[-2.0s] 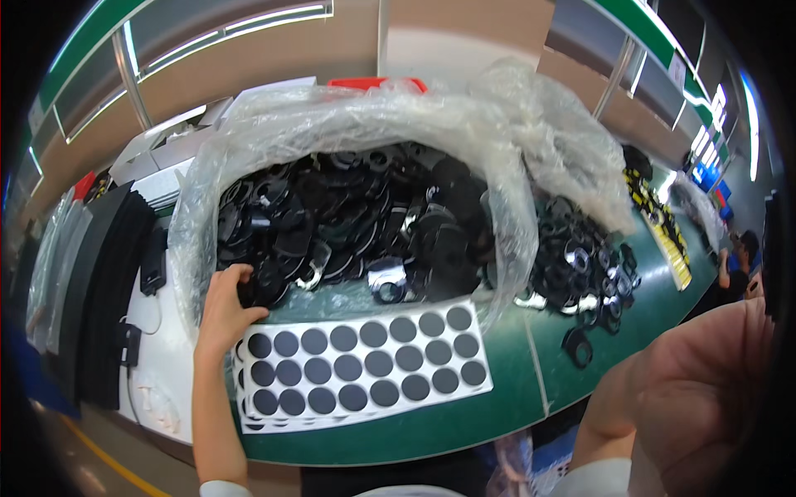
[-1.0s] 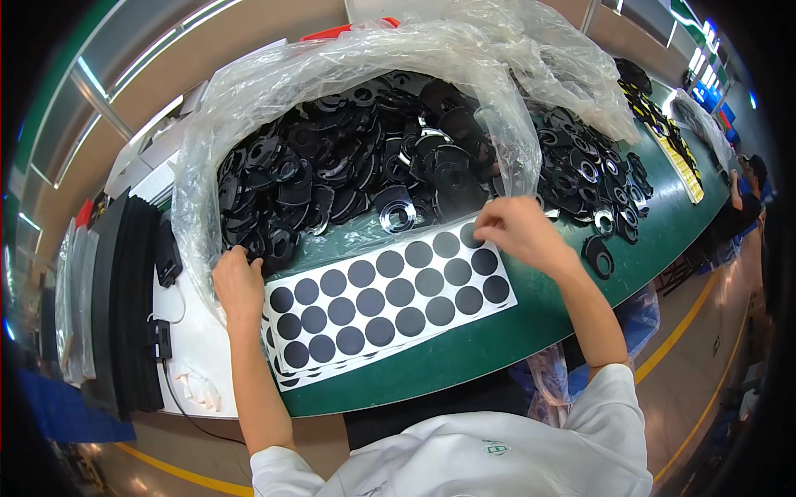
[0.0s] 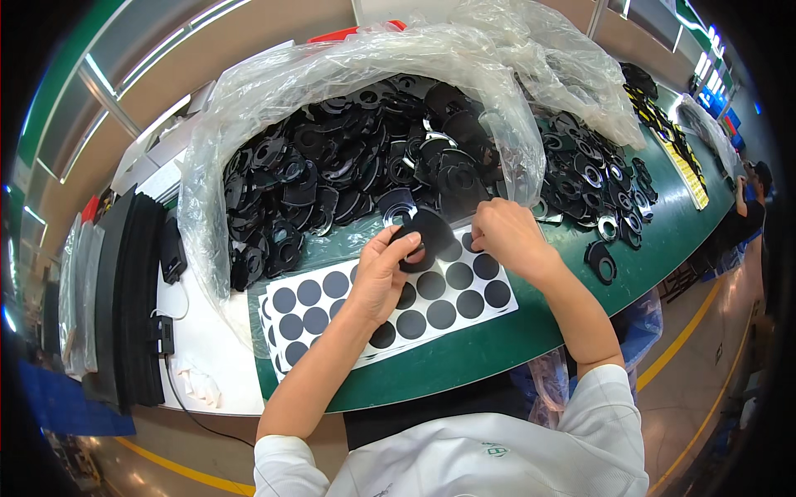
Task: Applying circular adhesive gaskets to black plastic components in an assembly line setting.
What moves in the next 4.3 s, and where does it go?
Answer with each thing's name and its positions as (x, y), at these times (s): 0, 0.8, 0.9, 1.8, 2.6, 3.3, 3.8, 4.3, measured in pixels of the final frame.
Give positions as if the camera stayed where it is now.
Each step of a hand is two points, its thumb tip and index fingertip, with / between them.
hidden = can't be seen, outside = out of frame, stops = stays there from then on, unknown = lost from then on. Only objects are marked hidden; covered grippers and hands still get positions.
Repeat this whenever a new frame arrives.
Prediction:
thin black ring gasket: (474, 241) (481, 203) (467, 202) (406, 234) (403, 235) (419, 239) (426, 237) hidden
left hand: (414, 233)/(416, 236) (377, 222)/(417, 226) (378, 222)/(419, 226) (374, 224)/(419, 234) (409, 240)/(416, 232) (399, 229)/(434, 227) (379, 220)/(435, 218) (255, 277)/(247, 266)
right hand: (480, 243)/(485, 235) (488, 215)/(501, 197) (482, 202)/(494, 185) (426, 228)/(439, 215) (430, 241)/(428, 229) (426, 227)/(435, 233) (449, 226)/(449, 219) (549, 197)/(551, 181)

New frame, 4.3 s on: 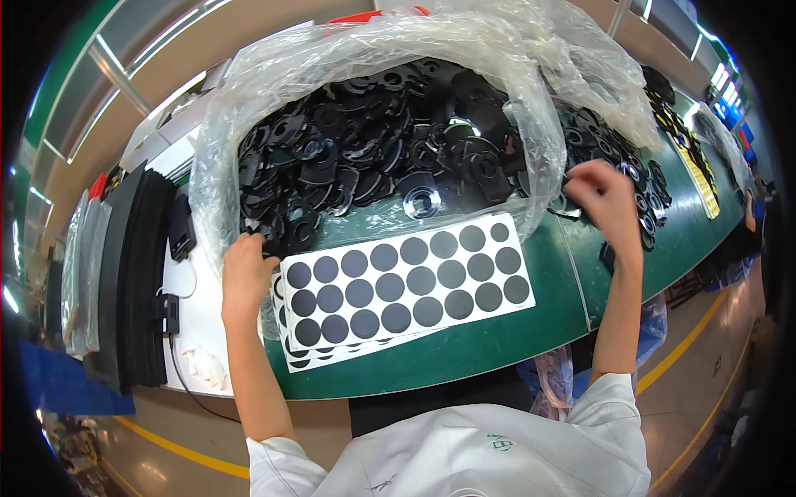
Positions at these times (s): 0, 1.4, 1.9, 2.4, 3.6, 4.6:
black plastic plate with round hole: (264, 244) (437, 233) (436, 236) (437, 237) (441, 239) (568, 124)
thin black ring gasket: (507, 261) (494, 197) (436, 223) (436, 223) (439, 227) (575, 120)
left hand: (269, 256)/(260, 244) (403, 211)/(448, 219) (403, 211)/(450, 220) (403, 212)/(449, 222) (444, 231)/(451, 217) (411, 219)/(401, 197)
right hand: (570, 192)/(573, 177) (505, 195)/(524, 182) (455, 215)/(470, 206) (455, 215)/(471, 207) (459, 215)/(450, 214) (587, 136)/(582, 131)

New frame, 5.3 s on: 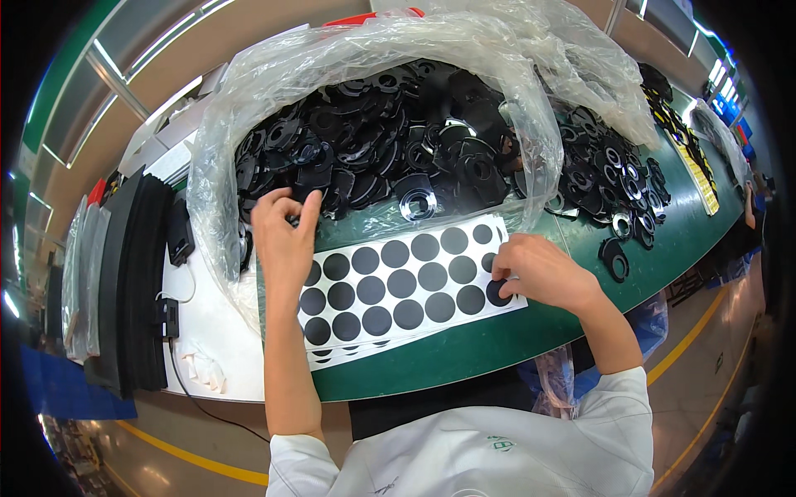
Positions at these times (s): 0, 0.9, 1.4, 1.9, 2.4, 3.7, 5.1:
black plastic plate with round hole: (296, 221) (436, 239) (438, 241) (439, 241) (439, 240) (447, 249) hidden
thin black ring gasket: (499, 292) (512, 292) (439, 228) (438, 228) (436, 227) (450, 233) hidden
left hand: (316, 198)/(299, 217) (402, 215)/(444, 224) (405, 214)/(449, 226) (405, 215)/(449, 226) (421, 218)/(447, 229) (397, 214)/(468, 238) (327, 204)/(312, 209)
right hand: (510, 293)/(503, 273) (530, 288)/(538, 279) (453, 224)/(457, 230) (452, 224)/(456, 230) (452, 226)/(457, 234) (446, 230)/(470, 227) (463, 282)/(457, 256)

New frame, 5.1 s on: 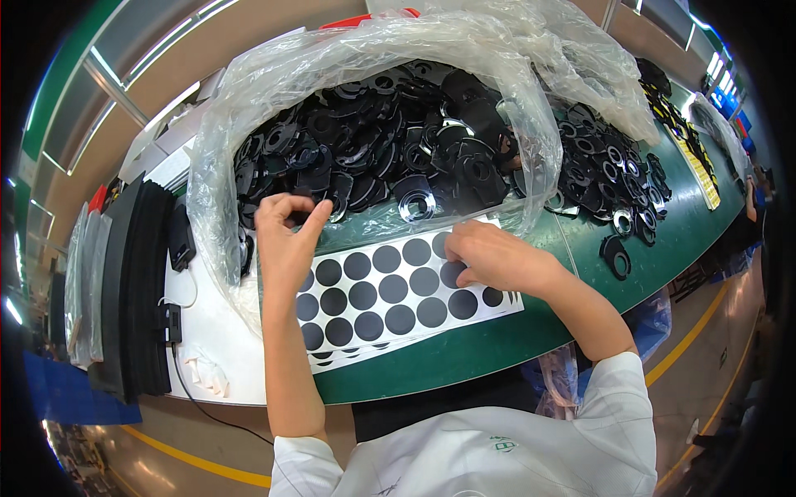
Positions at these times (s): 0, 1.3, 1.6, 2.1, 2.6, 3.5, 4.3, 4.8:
black plastic plate with round hole: (298, 221) (425, 242) (425, 241) (426, 243) (426, 244) (438, 255) stops
thin black ring gasket: (454, 275) (421, 230) (422, 229) (420, 230) (419, 231) (437, 238) stops
left hand: (326, 207)/(311, 212) (388, 220)/(436, 229) (389, 220)/(436, 229) (403, 222)/(437, 231) (422, 238)/(433, 228) (376, 220)/(457, 240) (381, 215)/(454, 241) (389, 218)/(457, 242)
right hand: (464, 282)/(457, 257) (436, 224)/(441, 231) (436, 226)/(439, 228) (435, 227)/(438, 229) (434, 230)/(443, 230) (434, 228)/(460, 224) (431, 229)/(426, 232) (429, 227)/(428, 233)

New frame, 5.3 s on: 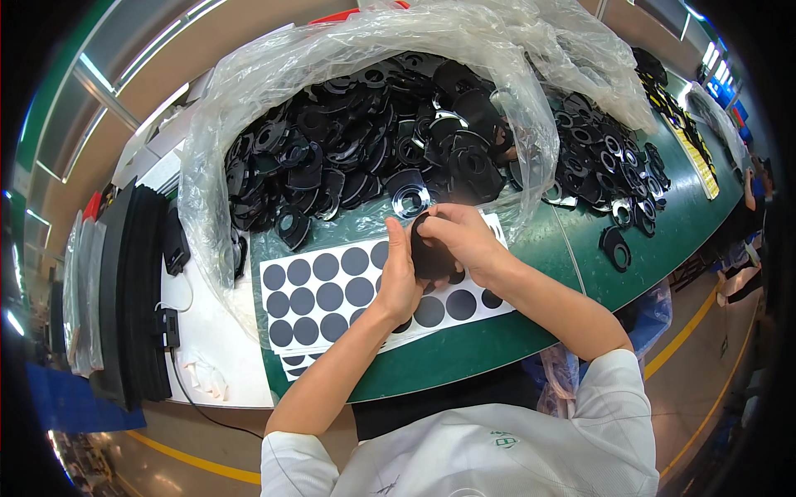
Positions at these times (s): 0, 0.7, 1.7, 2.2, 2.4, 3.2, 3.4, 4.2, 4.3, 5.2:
black plastic plate with round hole: (432, 250) (431, 249) (429, 248) (430, 247) (453, 231) (449, 228) (542, 138) hidden hidden hidden
black plastic plate with round hole: (292, 227) (292, 227) (292, 227) (292, 227) (292, 227) (292, 227) (292, 227) (346, 204) (368, 208) (415, 233)
thin black ring gasket: (432, 232) (431, 232) (431, 233) (430, 233) (452, 218) (448, 217) (547, 126) hidden hidden hidden
left hand: (384, 217)/(451, 231) (385, 215)/(448, 235) (382, 211)/(439, 234) (380, 214)/(440, 234) (416, 220)/(449, 218) (431, 241)/(445, 226) (364, 217)/(354, 196) (331, 216)/(342, 192) (351, 235)/(366, 202) (384, 222)/(424, 211)
right hand: (422, 225)/(422, 233) (420, 226)/(422, 232) (434, 240)/(427, 225) (445, 222)/(428, 223) (463, 200)/(450, 189) (459, 194)/(448, 191) (564, 123)/(554, 114) (469, 309)/(464, 289) (468, 309)/(465, 290) (471, 333)/(474, 330)

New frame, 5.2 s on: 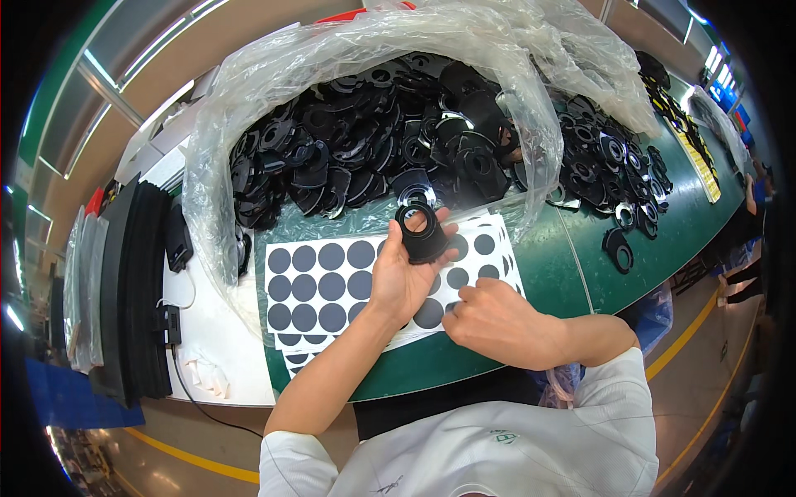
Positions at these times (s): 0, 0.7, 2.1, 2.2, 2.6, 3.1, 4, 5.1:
black plastic plate with round hole: (420, 232) (425, 239) (424, 239) (425, 240) (424, 242) (426, 244) (421, 244) (436, 253)
thin black ring gasket: hidden (431, 209) (421, 227) (421, 228) (418, 229) (419, 229) (417, 230) (436, 239)
left hand: (390, 221)/(430, 210) (387, 220)/(435, 221) (392, 218)/(433, 227) (409, 218)/(438, 228) (415, 228)/(430, 226) (419, 228)/(435, 228) (421, 224)/(440, 228) (450, 240)/(457, 254)
right hand: (475, 333)/(479, 330) (453, 205)/(462, 189) (440, 222)/(458, 213) (440, 223)/(458, 215) (438, 226)/(457, 217) (440, 224)/(453, 215) (449, 207)/(440, 203) (445, 222)/(449, 223)

